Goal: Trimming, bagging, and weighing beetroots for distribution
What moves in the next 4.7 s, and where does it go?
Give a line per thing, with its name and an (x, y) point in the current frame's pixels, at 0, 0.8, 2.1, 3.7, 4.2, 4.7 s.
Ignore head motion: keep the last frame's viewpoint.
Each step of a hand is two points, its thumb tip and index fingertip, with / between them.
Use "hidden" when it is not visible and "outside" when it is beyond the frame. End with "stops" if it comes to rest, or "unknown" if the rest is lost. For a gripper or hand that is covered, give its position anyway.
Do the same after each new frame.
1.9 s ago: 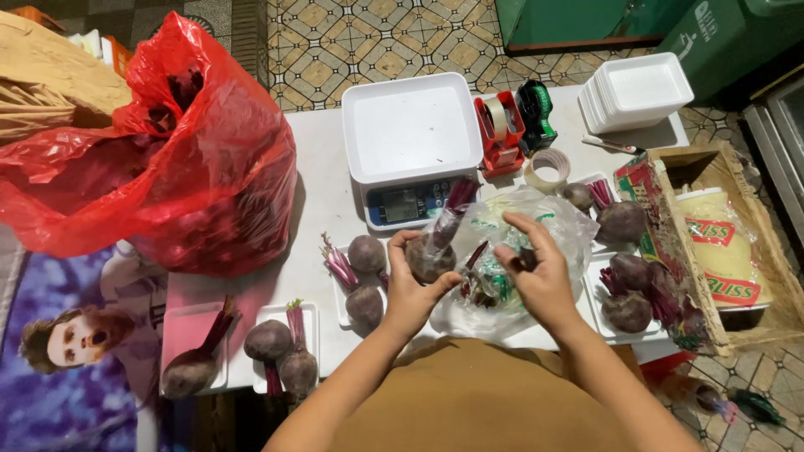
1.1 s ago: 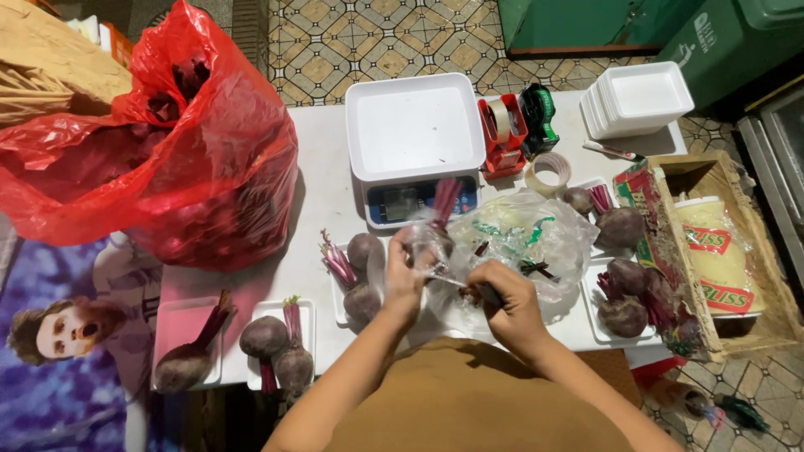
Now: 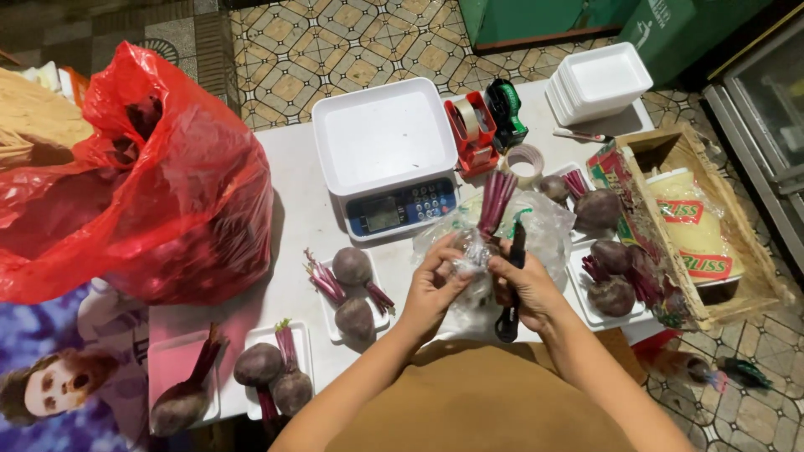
beetroot with long purple stalks: (471, 257) (533, 249) (467, 266) hidden hidden (173, 341)
black knife: (513, 276) (536, 308) (540, 286) hidden hidden hidden
clear plastic wrap: (469, 260) (446, 255) hidden hidden hidden hidden
left hand: (469, 272)/(461, 260) (428, 248)/(430, 250) (454, 253)/(474, 244) (169, 313)/(158, 305) (225, 308)/(208, 298) (207, 345)/(176, 321)
right hand: (483, 255)/(490, 252) (561, 249)/(536, 244) (510, 277)/(509, 247) unknown

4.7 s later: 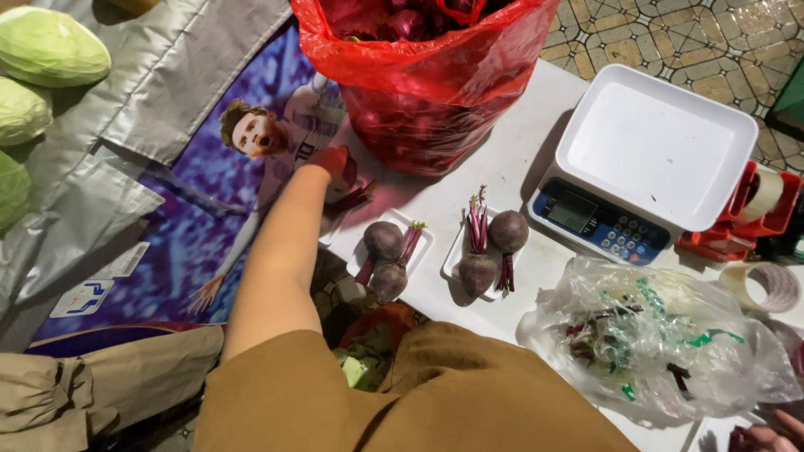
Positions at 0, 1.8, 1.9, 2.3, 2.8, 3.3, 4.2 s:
large wrapped beetroot with green tape: hidden hidden hidden hidden hidden (443, 44) (679, 168)
left hand: (357, 193)/(350, 156) (440, 84)/(437, 78) (436, 80)/(430, 69) (434, 96)/(429, 65) (441, 96)/(431, 69) (436, 77)/(446, 15) (687, 176)/(680, 140)

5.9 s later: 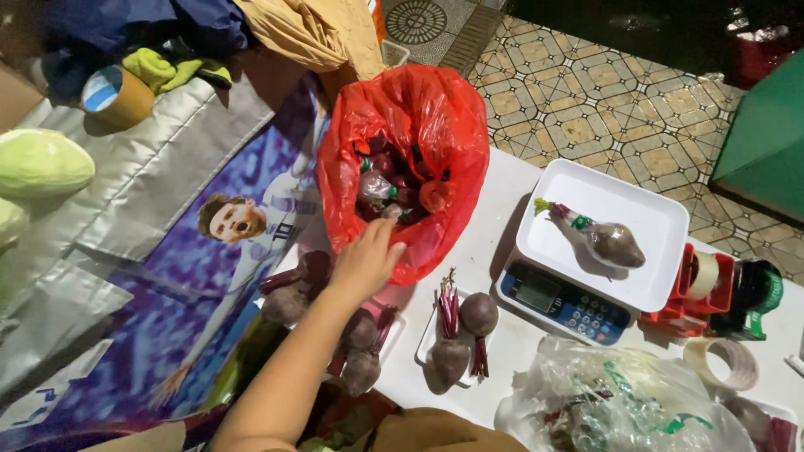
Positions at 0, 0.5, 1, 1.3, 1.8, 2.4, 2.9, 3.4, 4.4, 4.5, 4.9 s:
round beetroot with green-tipped stalk: hidden hidden (363, 159) (454, 202) (558, 236) (580, 232) (580, 232) (569, 234) (607, 415) (608, 424) outside
green tape strip: hidden hidden (382, 163) (481, 212) (576, 255) (600, 255) (600, 255) (593, 256) (654, 401) (661, 410) (671, 425)
left hand: (402, 246)/(394, 219) (384, 192)/(389, 177) (365, 179)/(379, 149) (455, 234)/(481, 206) (558, 237)/(575, 215) (565, 205)/(553, 175) (556, 225)/(551, 204) (555, 254)/(582, 219) outside/(616, 387) (617, 443)/(617, 392) (622, 450)/(626, 421)

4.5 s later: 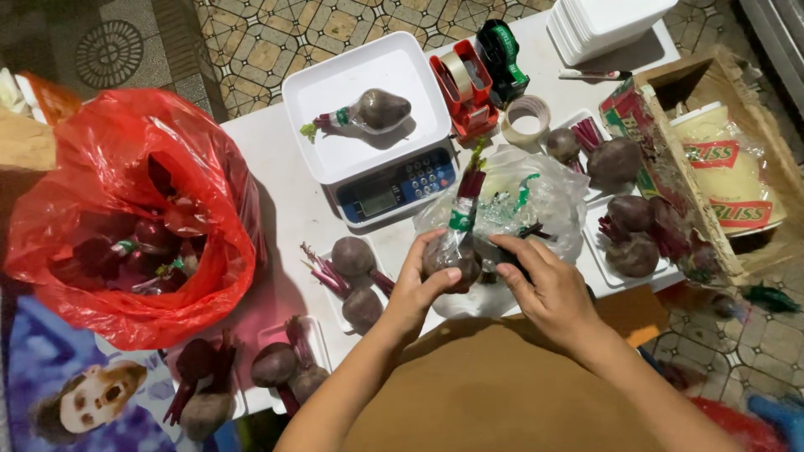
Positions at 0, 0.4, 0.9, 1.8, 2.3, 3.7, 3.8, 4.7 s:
black knife: (500, 256) (500, 259) (520, 240) (530, 239) (510, 254) (493, 254) (490, 252) (511, 256)
round beetroot with green-tipped stalk: (450, 261) (461, 278) (475, 293) (470, 284) stops
green tape strip: (461, 220) (463, 229) (477, 243) (466, 233) (470, 238) (468, 242) (471, 242) (472, 248)
left hand: (458, 271)/(444, 230) (450, 279)/(458, 247) (463, 298)/(478, 263) (455, 287)/(470, 251) (472, 293)/(457, 249) (478, 303)/(459, 264) (479, 304)/(460, 266) (479, 303)/(460, 257)
right hand: (502, 267)/(492, 240) (503, 268)/(490, 244) (518, 247)/(512, 220) (523, 244)/(519, 217) (488, 256)/(488, 238) (504, 272)/(491, 243) (494, 269)/(493, 245) (501, 259)/(495, 243)

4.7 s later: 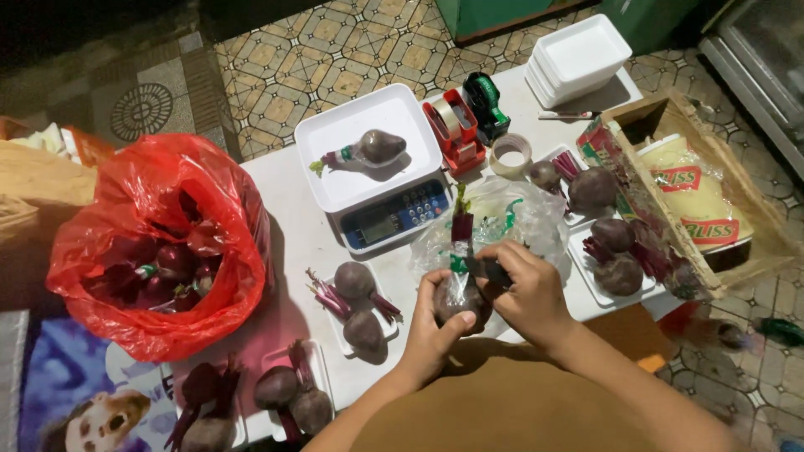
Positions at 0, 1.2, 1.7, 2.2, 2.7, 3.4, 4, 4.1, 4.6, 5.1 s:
black knife: (496, 271) (518, 253) (531, 198) (595, 218) (552, 239) (529, 245) (628, 185) (614, 185) (560, 204) (520, 252)
round beetroot with green-tipped stalk: (459, 301) (452, 322) (496, 303) (486, 280) (476, 273) (440, 310) (419, 281) (413, 294) (429, 296) (472, 287)
green tape strip: (460, 264) (457, 275) (523, 252) (517, 224) (501, 236) (511, 225) (519, 216) (510, 219) hidden hidden
left hand: (468, 315)/(451, 275) (421, 318)/(457, 269) (488, 278)/(504, 286) (461, 264)/(497, 247) (509, 283)/(467, 249) (416, 280)/(464, 284) (388, 274)/(437, 253) (380, 282)/(418, 271) (401, 279)/(450, 279) (439, 258)/(483, 256)
right hand: (487, 275)/(481, 260) (485, 249)/(492, 252) (518, 222)/(517, 217) (552, 222)/(559, 223) (521, 232)/(527, 237) (511, 217)/(516, 228) (596, 185)/(602, 181) (584, 184)/(589, 182) (528, 210)/(519, 188) (500, 249)/(500, 254)

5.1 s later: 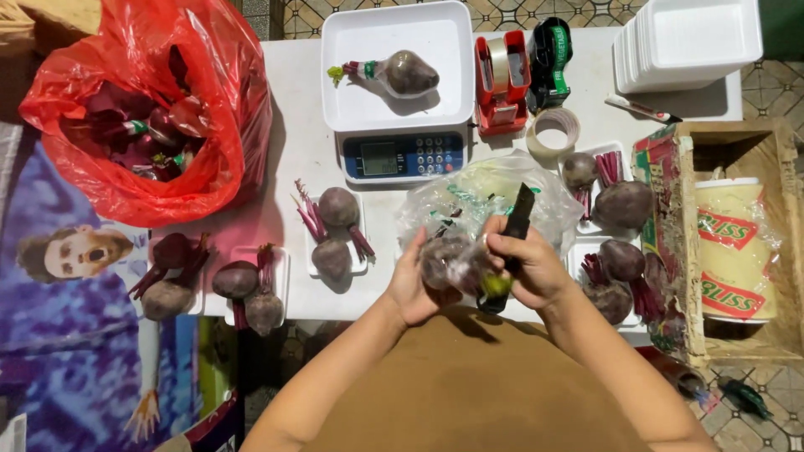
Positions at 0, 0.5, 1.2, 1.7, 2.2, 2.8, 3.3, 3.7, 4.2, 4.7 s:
black knife: (507, 247) (537, 239) (538, 252) (531, 255) (520, 251) (520, 262) (526, 261) (504, 284) (492, 296) (509, 257)
round beetroot with green-tipped stalk: (446, 262) (459, 272) (469, 261) (467, 275) (453, 275) (453, 263) (463, 262) (431, 239) (423, 223) (443, 234)
left hand: (425, 221)/(470, 235) (412, 240)/(486, 255) (441, 232)/(487, 253) (462, 245)/(478, 239) (436, 254)/(481, 238) (442, 228)/(451, 244) (451, 236)/(474, 251) (412, 208)/(448, 223) (391, 194)/(434, 201) (418, 207)/(465, 217)
right hand: (487, 237)/(486, 241) (512, 221)/(509, 225) (517, 232)/(516, 231) (497, 251)/(491, 241) (496, 229)/(495, 237) (490, 239)/(487, 244) (491, 245)/(490, 244) (463, 281)/(459, 276) (473, 294)/(464, 286) (474, 263)/(481, 267)

